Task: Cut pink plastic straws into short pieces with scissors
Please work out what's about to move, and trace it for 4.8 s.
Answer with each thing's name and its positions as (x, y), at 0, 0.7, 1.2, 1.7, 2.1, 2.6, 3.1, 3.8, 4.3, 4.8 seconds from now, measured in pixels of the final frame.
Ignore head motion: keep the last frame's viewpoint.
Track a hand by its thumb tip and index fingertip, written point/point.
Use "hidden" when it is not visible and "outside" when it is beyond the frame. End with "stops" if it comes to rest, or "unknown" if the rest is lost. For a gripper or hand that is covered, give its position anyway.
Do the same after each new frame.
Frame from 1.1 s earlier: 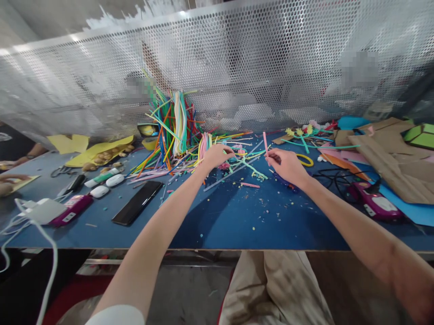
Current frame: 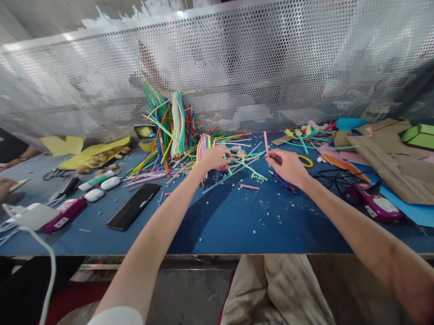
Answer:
long pink straw: (267, 146) (267, 146) (271, 145) (272, 151) (268, 153) (264, 155) (263, 154) (250, 143) (241, 140) (237, 134)
red and yellow scissors: (299, 158) (299, 158) (299, 158) (299, 158) (299, 158) (299, 158) (299, 158) (286, 161) (278, 164) (265, 169)
short pink straw piece: hidden hidden (241, 153) (256, 168) (254, 172) hidden hidden hidden hidden hidden
left hand: (230, 159)/(230, 159) (231, 157)/(232, 157) (237, 155)/(236, 155) (256, 167)/(257, 173) (255, 172)/(255, 177) (255, 175)/(257, 181) (255, 177)/(257, 179) (247, 167)/(249, 167) (243, 163)/(246, 164) (237, 159)/(239, 159)
right hand: (268, 160)/(266, 159) (268, 160)/(266, 159) (267, 159)/(267, 158) (261, 164)/(261, 162) (259, 166)/(259, 163) (257, 173)/(258, 167) (260, 165)/(260, 162) (289, 165)/(298, 165) unknown

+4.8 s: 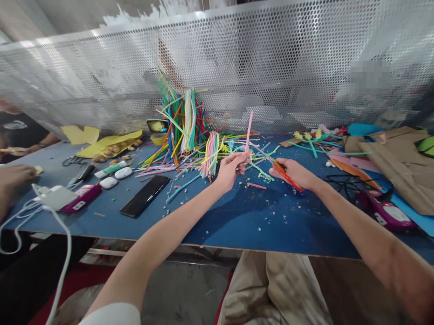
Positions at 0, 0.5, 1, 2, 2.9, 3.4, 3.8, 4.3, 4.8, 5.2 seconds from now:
long pink straw: (249, 132) (263, 139) (257, 142) hidden (263, 146) (270, 153) (266, 153) (251, 140) stops
red and yellow scissors: (277, 167) (269, 173) (265, 175) (299, 160) (306, 161) stops
dark blue glue gun: (301, 184) (301, 184) (301, 184) (301, 184) (301, 184) (300, 183) (299, 183) (298, 183) (278, 157) (274, 154)
left hand: (247, 156)/(249, 157) (251, 160)/(250, 163) (249, 163)/(247, 166) (245, 152)/(248, 153) (248, 155)/(251, 156) (259, 167)/(261, 169) (261, 171)/(262, 171) (252, 160)/(253, 161) stops
right hand: (268, 174)/(278, 173) (261, 183)/(271, 182) (259, 187)/(269, 186) (298, 161)/(304, 160) (270, 157)/(265, 158) (265, 162)/(268, 157) (267, 162)/(264, 159) (310, 187)/(300, 179) (276, 162)/(282, 156) (293, 155)/(291, 153)

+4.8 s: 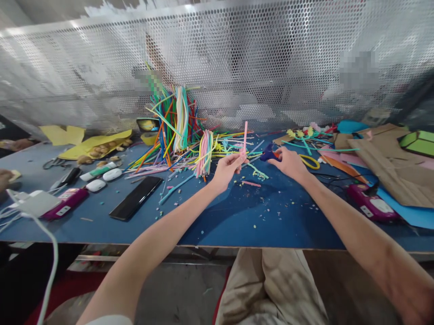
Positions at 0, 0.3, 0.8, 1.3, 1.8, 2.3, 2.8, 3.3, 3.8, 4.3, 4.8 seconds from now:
long pink straw: (245, 138) (246, 137) (247, 139) (254, 143) (263, 153) (261, 156) (264, 155) (247, 142) (254, 145) stops
red and yellow scissors: (302, 158) (297, 158) (292, 158) (298, 139) (269, 159) (270, 157) (275, 155) (272, 156) (269, 167) (266, 171) (263, 171)
left hand: (246, 158)/(247, 159) (246, 157)/(247, 160) (248, 158)/(248, 162) (250, 162)/(252, 162) (258, 172)/(258, 176) (257, 173)/(257, 166) (257, 173)/(256, 167) (246, 159)/(239, 148) (248, 163)/(238, 145) (248, 166)/(242, 147) (248, 166)/(243, 148)
right hand: (270, 161)/(276, 154) (286, 153)/(284, 151) (295, 162)/(303, 162) (287, 142)/(285, 151) (255, 168)/(256, 163) (255, 168)/(255, 166) (257, 166)/(257, 168) (262, 166)/(270, 167) (261, 179)/(271, 175) (259, 182)/(265, 179) (258, 182)/(265, 179)

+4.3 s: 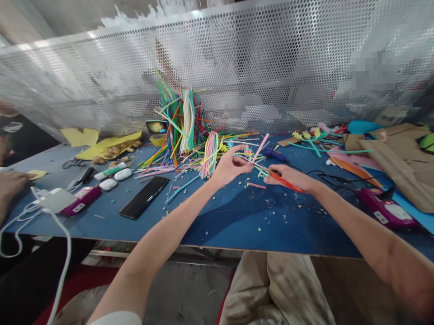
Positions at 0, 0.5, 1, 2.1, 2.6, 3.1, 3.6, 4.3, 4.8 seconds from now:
long pink straw: (260, 148) (261, 148) (264, 150) hidden hidden hidden (262, 157) (261, 165) (266, 165)
red and yellow scissors: (271, 173) (269, 173) (269, 172) (259, 169) (262, 170) (269, 163) (279, 154) (271, 162) (271, 162)
left hand: (254, 167)/(247, 148) (253, 168)/(248, 149) (253, 166)/(248, 150) (224, 145)/(222, 144) (224, 145)/(223, 145) (241, 155)/(240, 154) (261, 173)/(261, 169) (257, 168)/(258, 167) (258, 170)/(259, 168)
right hand: (264, 184)/(271, 180) (264, 184)/(271, 181) (269, 180)/(273, 178) (265, 175)/(265, 170) (267, 176)/(264, 169) unknown

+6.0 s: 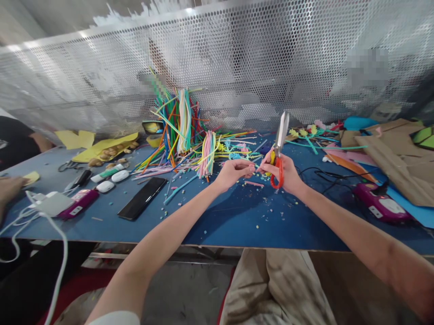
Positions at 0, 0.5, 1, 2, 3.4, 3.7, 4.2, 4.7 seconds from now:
long pink straw: (266, 157) (266, 159) (263, 163) (266, 159) (265, 160) (265, 159) (262, 161) (250, 151)
short pink straw piece: (252, 169) (252, 191) (248, 194) stops
left hand: (256, 170)/(255, 167) (255, 191)/(255, 191) (247, 191)/(248, 194) (254, 185)/(258, 190) (259, 170)/(263, 174) (260, 171)/(264, 173) (259, 171)/(263, 176) (250, 163)/(251, 165)

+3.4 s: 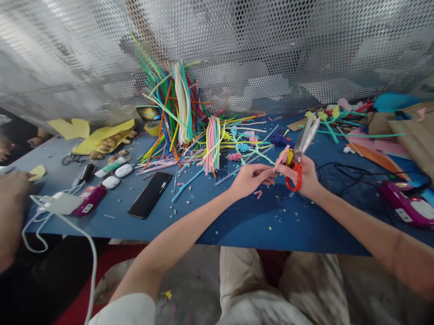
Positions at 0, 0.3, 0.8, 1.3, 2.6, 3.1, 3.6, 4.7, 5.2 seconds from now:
long pink straw: (281, 158) (281, 158) (278, 159) (264, 148) (265, 149) (268, 154) hidden hidden hidden
red and yellow scissors: (297, 156) (296, 155) (291, 157) (295, 150) (276, 172) (276, 172) (290, 154) (287, 157) (287, 157)
short pink straw piece: hidden hidden hidden hidden hidden (257, 161) (259, 159) (250, 192) (250, 192)
left hand: (274, 172)/(277, 173) (277, 173)/(279, 172) (275, 173)/(277, 175) (264, 163)/(264, 163) (261, 168)/(260, 169) (260, 167)/(259, 168) (263, 163)/(263, 161) (232, 175)/(232, 175) (231, 178)/(231, 176)
right hand: (277, 169)/(284, 165) (279, 169)/(285, 165) (276, 171)/(282, 166) (284, 162)/(290, 157) (274, 185)/(282, 182) (275, 183)/(282, 181) (279, 165)/(286, 163) (275, 169)/(282, 163) (276, 169)/(281, 163)

